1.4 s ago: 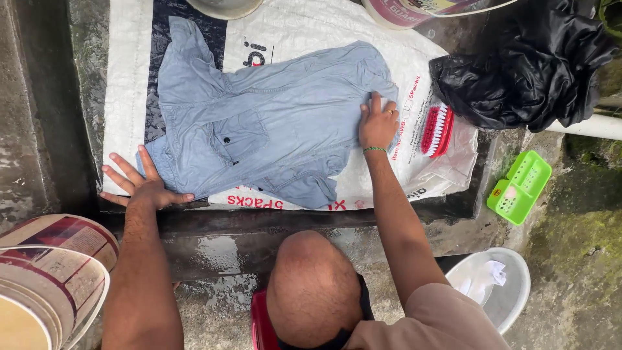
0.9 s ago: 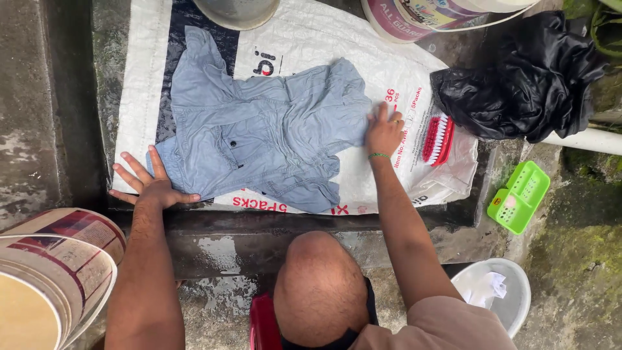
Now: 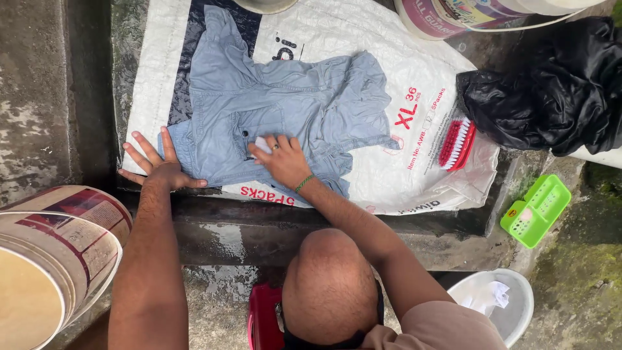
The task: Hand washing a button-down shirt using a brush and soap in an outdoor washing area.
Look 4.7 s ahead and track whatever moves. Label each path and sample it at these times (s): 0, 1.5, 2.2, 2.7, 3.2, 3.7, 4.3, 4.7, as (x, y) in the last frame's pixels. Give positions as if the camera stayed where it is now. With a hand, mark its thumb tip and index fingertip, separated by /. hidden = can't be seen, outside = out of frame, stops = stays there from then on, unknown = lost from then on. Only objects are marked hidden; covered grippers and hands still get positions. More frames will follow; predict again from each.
light blue button-down shirt: (277, 112) (304, 127) stops
red scrub brush: (457, 144) (457, 144) (463, 121) (318, 131) (359, 95) (406, 113) (460, 128) (447, 139)
pale pink soap bar: (261, 146) (413, 191) stops
right hand: (260, 159)/(256, 145) (438, 169)/(435, 160) (439, 119)/(448, 118) (301, 146)/(311, 110) (325, 105)/(347, 74) (365, 113)/(392, 87) (430, 109)/(467, 103) (403, 130)/(436, 117)

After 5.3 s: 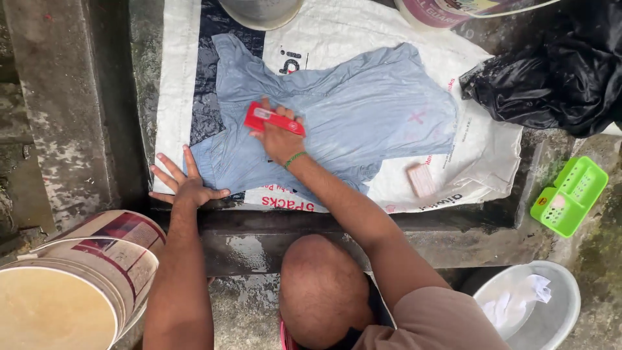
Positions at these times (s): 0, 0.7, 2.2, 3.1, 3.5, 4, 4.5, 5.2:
red scrub brush: (274, 121) (391, 56) (468, 66) (353, 104) (232, 126) (241, 136) (239, 122) (208, 25)
left hand: (234, 190)/(182, 144) (233, 195)/(182, 146) (230, 188)/(179, 141) (248, 163)/(227, 122) (270, 166)/(241, 139) (268, 180)/(250, 151) (273, 192)/(250, 156) (279, 201)/(258, 159)
right hand: (251, 138)/(257, 100) (349, 70)/(379, 39) (426, 67)/(474, 40) (335, 117)/(353, 86) (222, 143)/(215, 103) (226, 148)/(214, 116) (228, 136)/(214, 102) (194, 72)/(198, 32)

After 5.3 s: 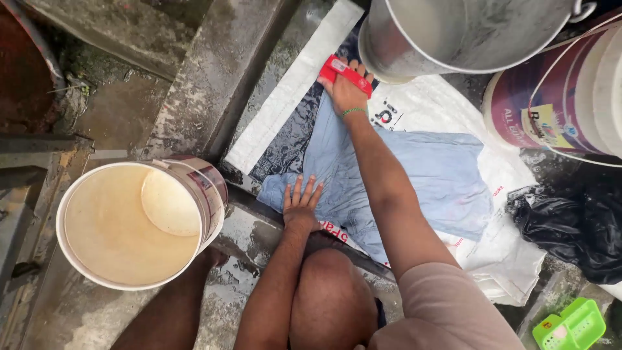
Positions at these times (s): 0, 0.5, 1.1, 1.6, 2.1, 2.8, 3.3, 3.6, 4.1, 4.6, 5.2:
light blue button-down shirt: (389, 175) (381, 189) (398, 197) (402, 183) (384, 180) (394, 217) (432, 242) (455, 262) (379, 191) (369, 175) (382, 181)
red scrub brush: (346, 76) (434, 226) (444, 250) (534, 218) (412, 249) (422, 253) (449, 255) (423, 264) (432, 248) (429, 230) (415, 253)
left hand: (324, 220)/(323, 175) (316, 222)/(319, 189) (317, 171)/(318, 164) (335, 118)/(331, 116) (318, 236)/(341, 224) (322, 250)/(330, 248) (356, 269)/(364, 255) (346, 260)/(374, 262) (326, 221)/(340, 210) (363, 230)/(371, 222) (388, 239)/(406, 224)
right hand: (314, 81)/(340, 60) (405, 223)/(429, 212) (427, 264)/(431, 237) (498, 219)/(539, 195) (403, 274)/(405, 242) (413, 241)/(414, 242) (447, 247)/(442, 238) (426, 260)/(420, 245) (421, 242)/(421, 233) (409, 237)/(420, 225) (408, 253)/(410, 241)

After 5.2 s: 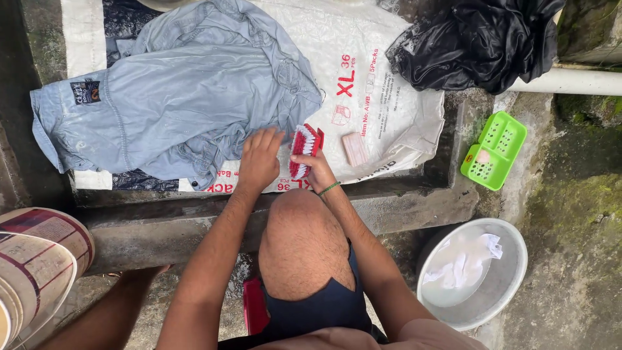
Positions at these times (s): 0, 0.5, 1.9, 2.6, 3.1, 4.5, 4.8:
light blue button-down shirt: (185, 102) (187, 109) (171, 132) (200, 130) (212, 98) (184, 168) (220, 134)
red scrub brush: (305, 152) (316, 133) (289, 139) (298, 178) (296, 154) (424, 173) (376, 36)
left hand: (267, 154)/(271, 129) (286, 149)/(288, 142) (139, 213)/(122, 191) (193, 184)/(205, 178) (162, 115)/(163, 83) (149, 199)/(156, 175) (200, 173)/(199, 159)
right hand: (296, 155)/(296, 142) (311, 127)/(306, 115) (284, 163)/(282, 131) (300, 187)/(291, 167) (283, 172)/(293, 149) (418, 137)/(434, 143) (363, 54)/(381, 23)

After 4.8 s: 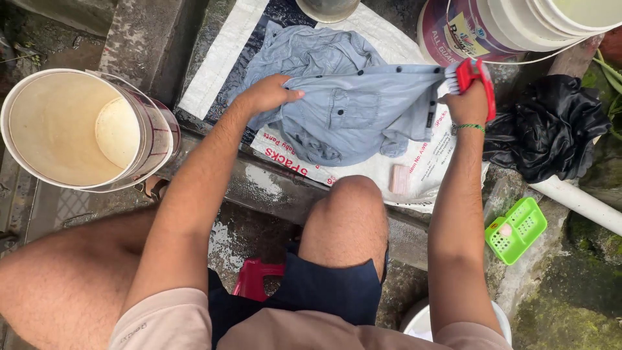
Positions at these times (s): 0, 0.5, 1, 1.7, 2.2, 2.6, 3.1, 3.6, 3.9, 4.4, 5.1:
light blue button-down shirt: (335, 97) (326, 84) (337, 75) (335, 71) (333, 54) (358, 33) (353, 42) (343, 34) stops
red scrub brush: (472, 83) (358, 177) (361, 158) stops
pale pink soap bar: (400, 179) (400, 179) (400, 179) (400, 179) (400, 179) (400, 179) (400, 179) (416, 129) (334, 85) (324, 80) hidden
left hand: (299, 122)/(296, 115) (292, 118)/(299, 102) (313, 144)/(329, 131) (262, 61)/(275, 38) (226, 109)/(266, 83) (192, 113)/(212, 116) (290, 95)/(290, 55) (282, 127)/(279, 80) (286, 127)/(275, 67) (281, 135)/(266, 80) (278, 139)/(258, 84)
right hand: (453, 93)/(479, 76) (346, 176)/(361, 167) (314, 123)/(309, 121) (338, 171)/(333, 168) (411, 98)/(420, 94) (536, 170)/(532, 171) (443, 103)/(452, 95) (407, 131)/(421, 128) (329, 104)/(322, 93) (323, 95)/(326, 80) (417, 68)/(429, 60)

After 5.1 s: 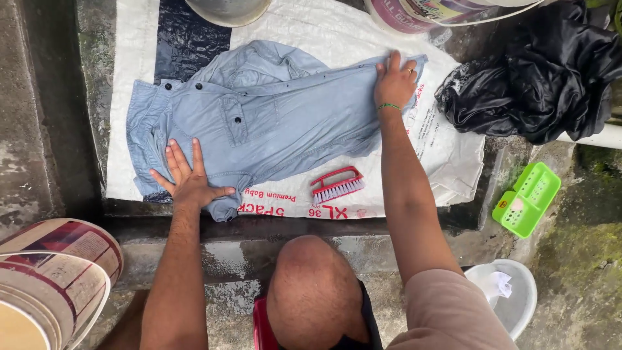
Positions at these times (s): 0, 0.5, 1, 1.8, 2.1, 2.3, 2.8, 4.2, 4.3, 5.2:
red scrub brush: (337, 185) (337, 185) (337, 185) (337, 185) (337, 185) (337, 185) (337, 185) (337, 185) (337, 185) (281, 193)
pale pink soap bar: hidden hidden hidden (289, 106) (184, 164) (170, 109) (153, 110) (416, 120) (414, 126) (387, 183)
left hand: (235, 194)/(189, 139) (235, 197)/(189, 139) (232, 200)/(189, 143) (230, 197)/(180, 142) (230, 187)/(160, 152) (229, 190)/(166, 151) (232, 203)/(176, 162) (235, 205)/(171, 164) (236, 203)/(172, 161) (234, 201)/(175, 156)
right hand: (370, 67)/(382, 53) (365, 98)/(376, 87) (336, 123)/(352, 110) (275, 126)/(272, 108) (202, 170)/(186, 155) (174, 127)/(173, 104) (174, 146)/(165, 129) (388, 127)/(399, 115) (404, 133)/(416, 124) (287, 205)/(266, 191)

